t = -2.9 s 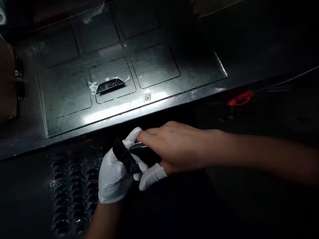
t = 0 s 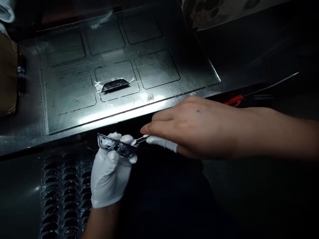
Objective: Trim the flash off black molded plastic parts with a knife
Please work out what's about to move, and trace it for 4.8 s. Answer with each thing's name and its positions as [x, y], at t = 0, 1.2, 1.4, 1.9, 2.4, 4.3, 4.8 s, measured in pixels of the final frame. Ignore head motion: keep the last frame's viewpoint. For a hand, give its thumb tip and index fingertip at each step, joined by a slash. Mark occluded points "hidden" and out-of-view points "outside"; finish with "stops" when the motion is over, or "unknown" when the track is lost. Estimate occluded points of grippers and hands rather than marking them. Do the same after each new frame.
black molded plastic part: [117, 145] [114, 145] [110, 144] [147, 144] [150, 127] [141, 131] [138, 131]
cream-handled trimming knife: [145, 138] [143, 139] [164, 92] [191, 67] stops
red air blow gun: [234, 101] [234, 101] [234, 101] [234, 101] [305, 120] [194, 137] [244, 106]
left hand: [117, 147]/[116, 134] [122, 144]/[112, 133] [107, 146]/[106, 131] [160, 130]/[156, 132] [151, 123]/[150, 123] [141, 128]/[140, 127] unknown
right hand: [167, 135]/[151, 136] [160, 135]/[150, 134] [170, 95]/[156, 88] [210, 108]/[201, 120] [304, 116]/[258, 111] [191, 136]/[192, 136] [232, 104]/[231, 98]

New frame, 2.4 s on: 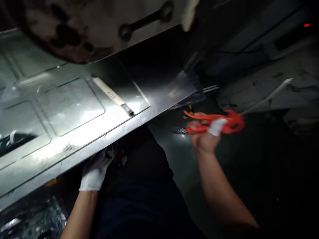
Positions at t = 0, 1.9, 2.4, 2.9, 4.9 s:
black molded plastic part: [111, 153] [106, 157] [93, 167] [58, 193] outside
cream-handled trimming knife: [113, 96] [113, 96] [113, 96] [113, 96] [102, 98]
red air blow gun: [219, 123] [159, 146] [167, 125] [170, 114] [170, 114]
right hand: [218, 120]/[191, 118] [156, 147]/[157, 146] [160, 126]/[163, 115] outside/[50, 220] [112, 106]/[91, 91]

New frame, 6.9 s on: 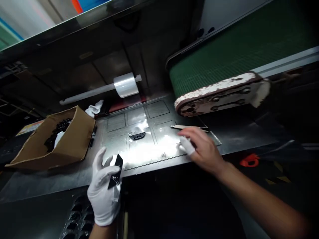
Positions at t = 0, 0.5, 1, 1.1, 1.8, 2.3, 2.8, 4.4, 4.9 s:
black molded plastic part: [116, 171] [130, 189] [104, 222] [106, 217] hidden hidden hidden hidden hidden
left hand: [124, 171]/[118, 170] [114, 201]/[114, 188] [99, 219]/[102, 223] [102, 215]/[104, 219] [97, 179]/[94, 174] [137, 134]/[141, 131] [137, 135]/[142, 132] unknown
right hand: [181, 144]/[173, 137] [120, 200]/[126, 196] [134, 208]/[135, 206] [140, 201]/[141, 198] [173, 174]/[174, 171] [175, 172]/[174, 171] [174, 172]/[173, 170] outside [223, 122]/[207, 110]

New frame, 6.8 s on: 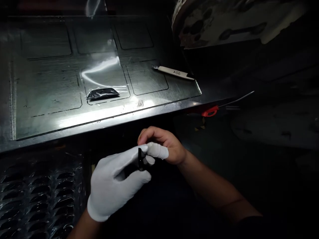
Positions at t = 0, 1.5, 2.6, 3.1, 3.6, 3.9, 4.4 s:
black molded plastic part: [141, 160] [148, 151] hidden hidden [107, 150] [121, 148] [107, 162]
cream-handled trimming knife: [173, 72] [173, 72] [173, 72] [173, 72] [166, 72] [152, 120] [126, 150]
left hand: [148, 167]/[147, 147] [150, 157]/[151, 139] unknown
right hand: [147, 150]/[140, 143] [162, 147]/[153, 131] unknown

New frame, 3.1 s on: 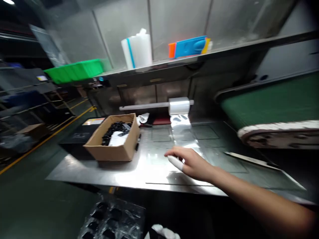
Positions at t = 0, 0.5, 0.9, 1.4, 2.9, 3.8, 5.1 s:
black molded plastic part: hidden [213, 215] [229, 218] [217, 227] [222, 220] [241, 225] [216, 229]
cream-handled trimming knife: [250, 160] [237, 157] [249, 201] [224, 225] [220, 230] [234, 211] [223, 224]
right hand: [168, 156]/[163, 155] [254, 163]/[238, 155] [260, 206]/[240, 192] outside/[216, 223] outside/[234, 233] [260, 213]/[238, 207] [254, 235]/[237, 229]

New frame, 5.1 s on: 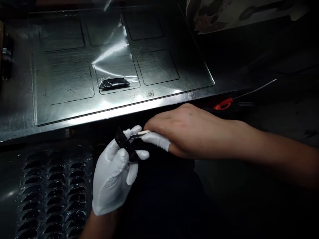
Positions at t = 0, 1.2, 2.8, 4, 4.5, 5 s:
black molded plastic part: [126, 145] [136, 138] [126, 128] hidden [146, 131] hidden
cream-handled trimming knife: [143, 133] [151, 135] [180, 63] [187, 66] stops
red air blow gun: [223, 104] [223, 104] [223, 104] [210, 153] [213, 147] [215, 142]
left hand: [124, 145]/[134, 132] [134, 137]/[136, 128] [125, 124]/[122, 120] unknown
right hand: [163, 135]/[151, 134] [165, 137]/[168, 137] [190, 69]/[173, 52] [220, 154]/[212, 153] unknown

